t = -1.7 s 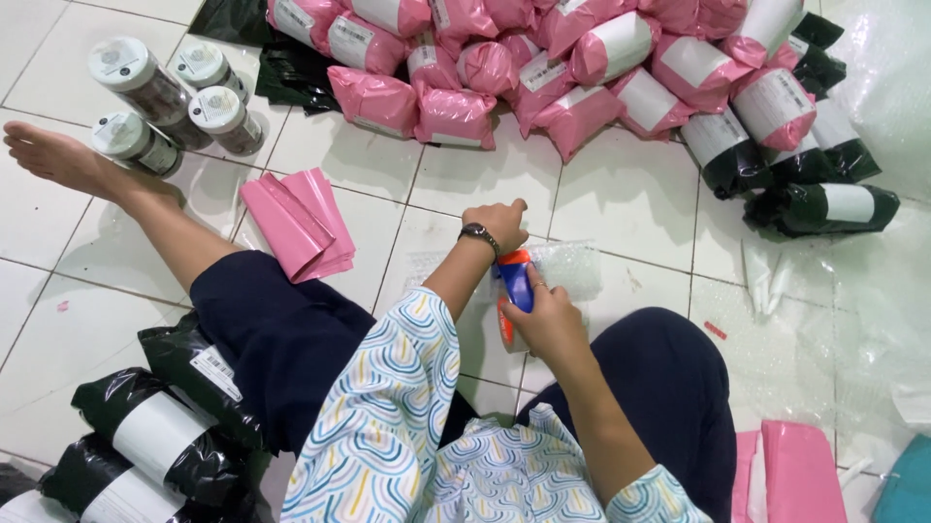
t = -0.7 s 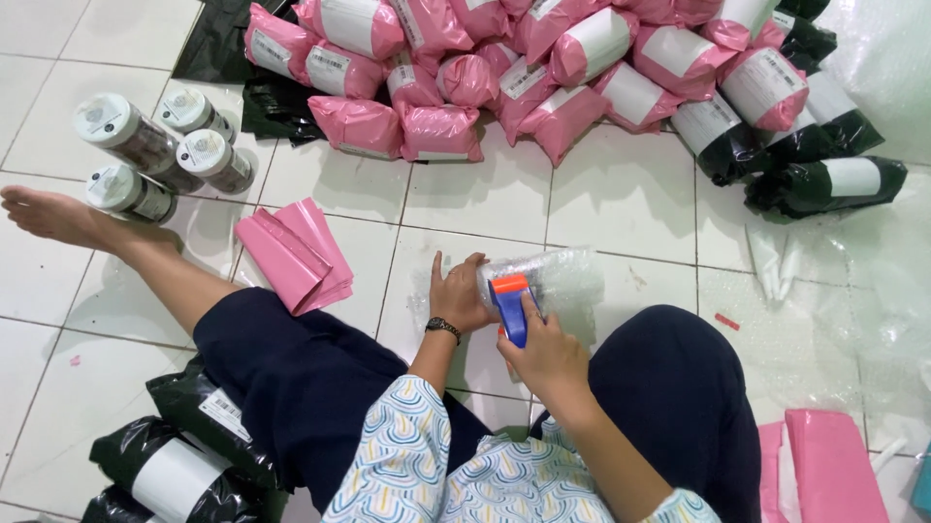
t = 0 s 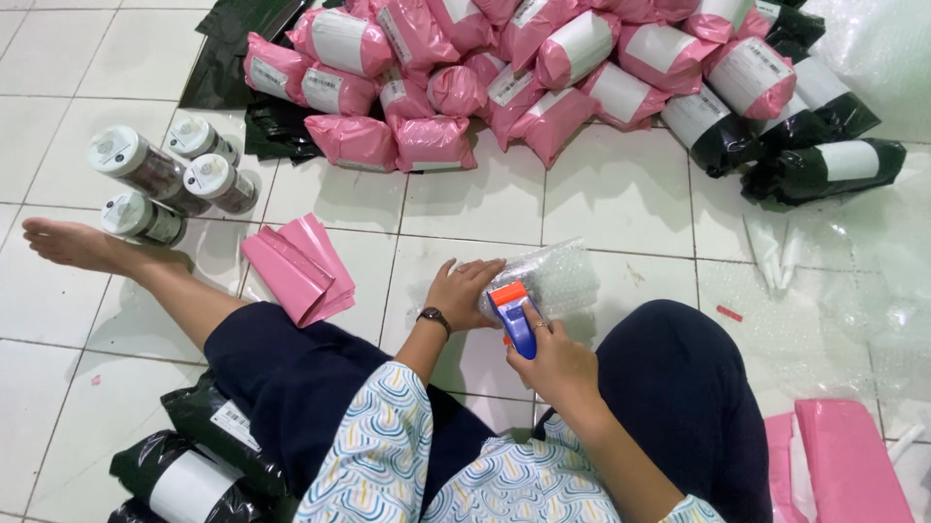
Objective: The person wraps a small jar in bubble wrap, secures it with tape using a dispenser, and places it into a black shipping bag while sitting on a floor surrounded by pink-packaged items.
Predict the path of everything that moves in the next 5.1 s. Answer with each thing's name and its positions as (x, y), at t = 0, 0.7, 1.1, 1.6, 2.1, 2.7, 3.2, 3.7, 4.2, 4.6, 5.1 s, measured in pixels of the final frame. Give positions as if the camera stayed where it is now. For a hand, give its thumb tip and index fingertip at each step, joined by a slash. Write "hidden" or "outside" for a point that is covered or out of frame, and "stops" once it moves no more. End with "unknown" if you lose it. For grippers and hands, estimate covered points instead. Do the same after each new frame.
blue and orange tape dispenser: (515, 321) (516, 339) (522, 353) (538, 350) (525, 345) (518, 355) (510, 337) (499, 333) (505, 333) (504, 329) (516, 324)
small jar in bubble wrap: (506, 288) (508, 292) (506, 292) (504, 298) (500, 294) (494, 291) (488, 278) stops
left hand: (497, 328)/(505, 265) (489, 331)/(520, 267) (487, 332)/(508, 264) (510, 299)/(494, 269) (506, 290)/(520, 279) (512, 291)/(521, 277) (499, 277)/(518, 267) (507, 277)/(509, 261) (506, 274)/(507, 259) stops
right hand: (510, 353)/(528, 307) (516, 382)/(524, 321) (523, 399)/(535, 342) (531, 385)/(552, 346) (520, 392)/(544, 345) (513, 410)/(513, 363) (512, 393)/(532, 353) (492, 377)/(518, 331) (512, 367)/(536, 338) (519, 350)/(529, 335) (544, 330)/(527, 328)

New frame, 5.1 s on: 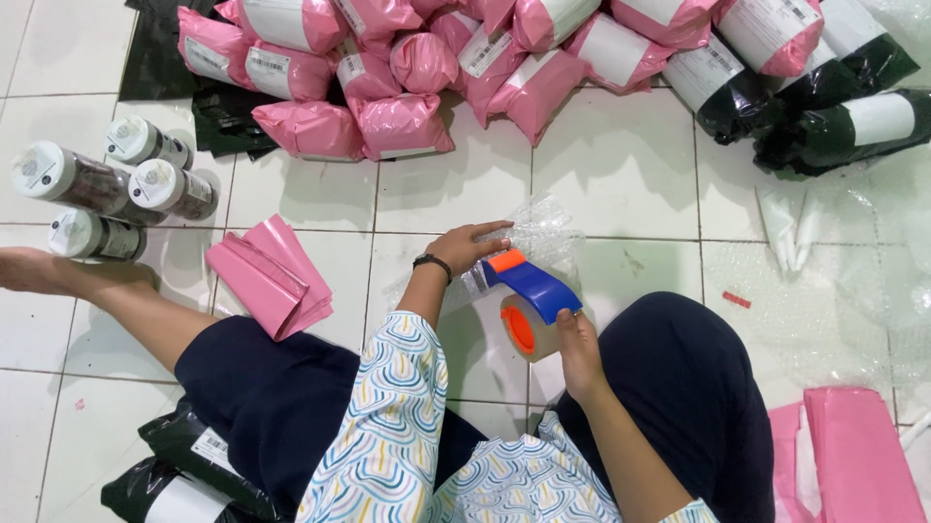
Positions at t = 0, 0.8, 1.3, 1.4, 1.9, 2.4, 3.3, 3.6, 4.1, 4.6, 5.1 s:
blue and orange tape dispenser: (531, 301) (513, 306) (509, 321) (507, 330) (502, 319) (500, 322) (507, 328) (507, 337) (506, 319) (507, 326) (509, 335)
left hand: (514, 242)/(512, 223) (514, 240)/(510, 224) (516, 251)/(513, 231) (517, 253)/(515, 233) (506, 243)/(509, 227) (519, 257)/(517, 237) (522, 249)/(519, 231) (522, 252)/(520, 234) (512, 247)/(513, 233) (527, 255)/(524, 221) (520, 247)/(518, 214)
right hand: (563, 305)/(543, 303) (525, 314)/(532, 319) (508, 328)/(519, 353) (507, 333)/(517, 360) (497, 362)/(512, 338) (502, 373)/(512, 335) (507, 338)/(522, 351) (503, 347)/(516, 363) (505, 334)/(520, 333) (503, 339)/(515, 352) (507, 342)/(519, 362)

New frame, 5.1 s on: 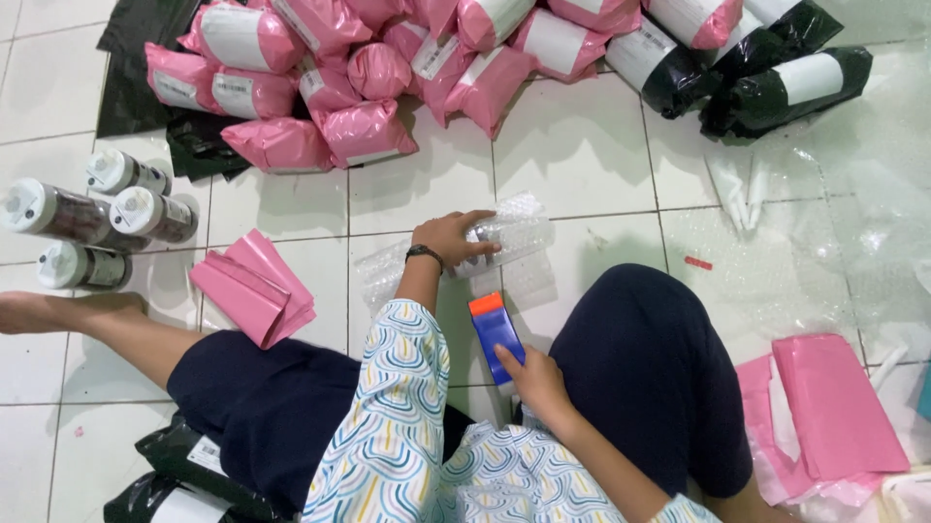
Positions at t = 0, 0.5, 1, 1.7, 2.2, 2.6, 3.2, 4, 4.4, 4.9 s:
blue and orange tape dispenser: (496, 337) (496, 323) (496, 314) (510, 334) (598, 287) (573, 308) (575, 313) (611, 316) (621, 324) (624, 338)
left hand: (496, 248)/(492, 217) (495, 248)/(475, 233) (491, 274)/(479, 212) (492, 273)/(475, 209) (500, 248)/(505, 226) (510, 285)/(536, 253) (542, 334)/(531, 277) (586, 377)/(571, 308) (601, 401)/(586, 331) (587, 384)/(582, 349)
right hand: (494, 345)/(509, 363) (494, 326)/(513, 335) (494, 319)/(511, 341) (516, 356)/(528, 339) (660, 310)/(629, 311) (640, 302)/(601, 323) (631, 293)/(600, 317) (615, 302)/(588, 301) (624, 299)/(598, 303) (640, 343)/(617, 352)

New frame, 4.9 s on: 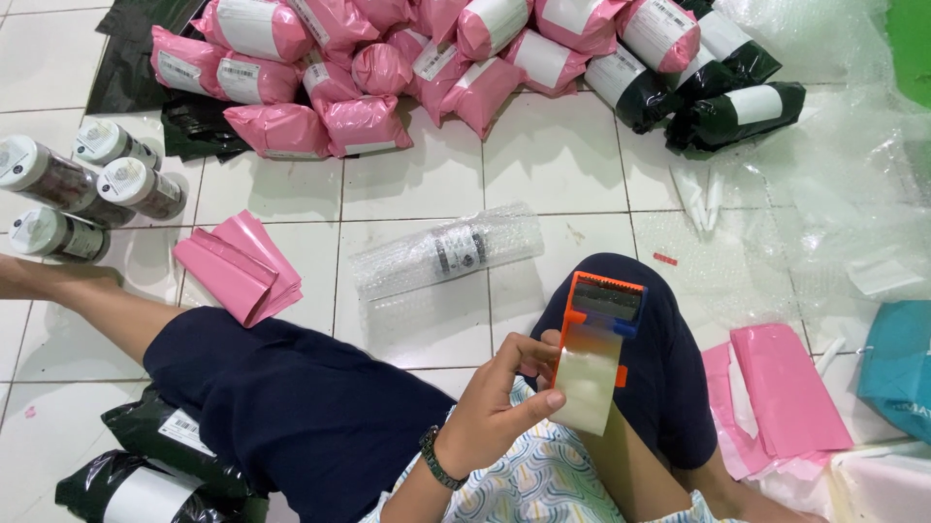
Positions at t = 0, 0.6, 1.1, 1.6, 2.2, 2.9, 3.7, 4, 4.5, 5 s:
blue and orange tape dispenser: (594, 354) (590, 355) (580, 342) (572, 315) (576, 313) (645, 240) (684, 255) stops
small jar in bubble wrap: (449, 253) (449, 253) (449, 253) (449, 253) (449, 253) (449, 253) (447, 310) (432, 307) (431, 306) (435, 292)
left hand: (561, 392)/(556, 362) (554, 387)/(551, 355) (546, 383)/(548, 346) (519, 353)/(521, 321) (532, 367)/(529, 336) (475, 358)/(460, 333) (460, 314)/(453, 252) (458, 317)/(455, 254) (445, 316)/(453, 257) (448, 315)/(456, 260)
right hand: (607, 365)/(586, 374) (616, 386)/(598, 402) (597, 329)/(580, 354) (545, 377)/(573, 342) (609, 365)/(575, 368) (626, 254)/(642, 256) (478, 311)/(465, 267) (480, 291)/(469, 271) (485, 289)/(476, 280) (472, 288)/(476, 241)

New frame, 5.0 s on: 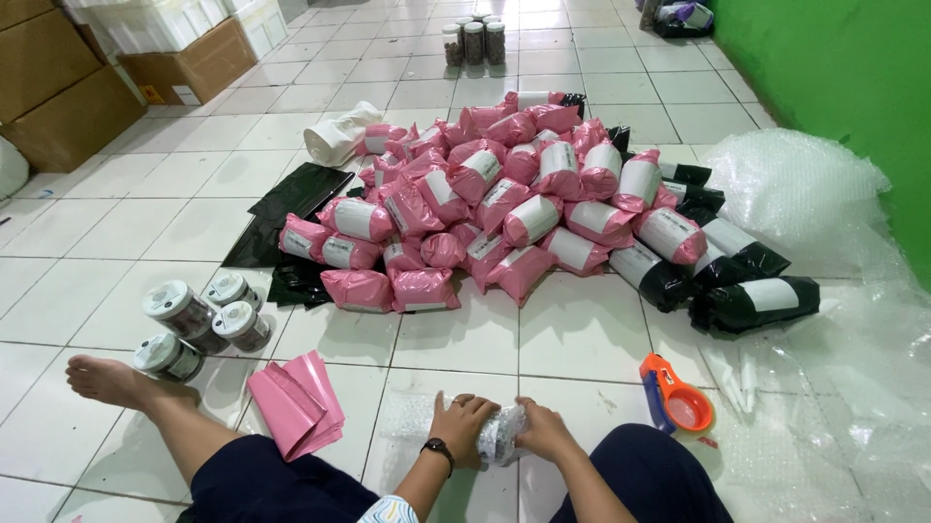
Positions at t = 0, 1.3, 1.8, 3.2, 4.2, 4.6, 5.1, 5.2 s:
left hand: (485, 467)/(498, 410) (479, 460)/(479, 401) (496, 448)/(490, 394) (452, 446)/(455, 429) (455, 452)/(451, 394) (453, 453)/(434, 432) (444, 449)/(429, 428) (444, 447)/(436, 436)
right hand: (511, 441)/(517, 394) (504, 424)/(513, 410) (519, 408)/(522, 395) (503, 410)/(524, 390) (504, 422)/(513, 394) stops

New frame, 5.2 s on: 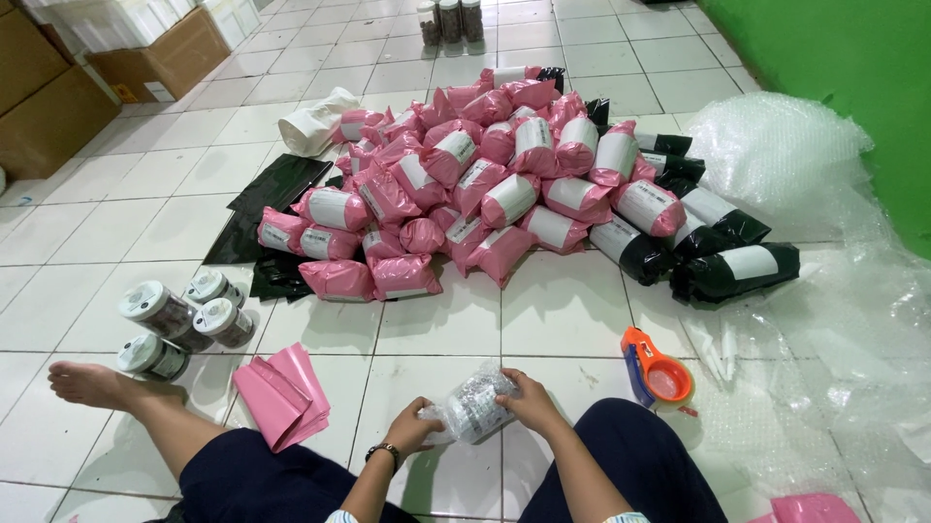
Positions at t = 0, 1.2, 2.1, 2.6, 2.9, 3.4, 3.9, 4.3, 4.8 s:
left hand: (442, 427)/(435, 416) (434, 463)/(447, 456) (450, 464)/(422, 458) (426, 464)/(404, 448) (434, 470)/(417, 454) (465, 448)/(449, 433) (464, 470)/(459, 444) (422, 458)/(456, 455) (429, 429)/(452, 436)

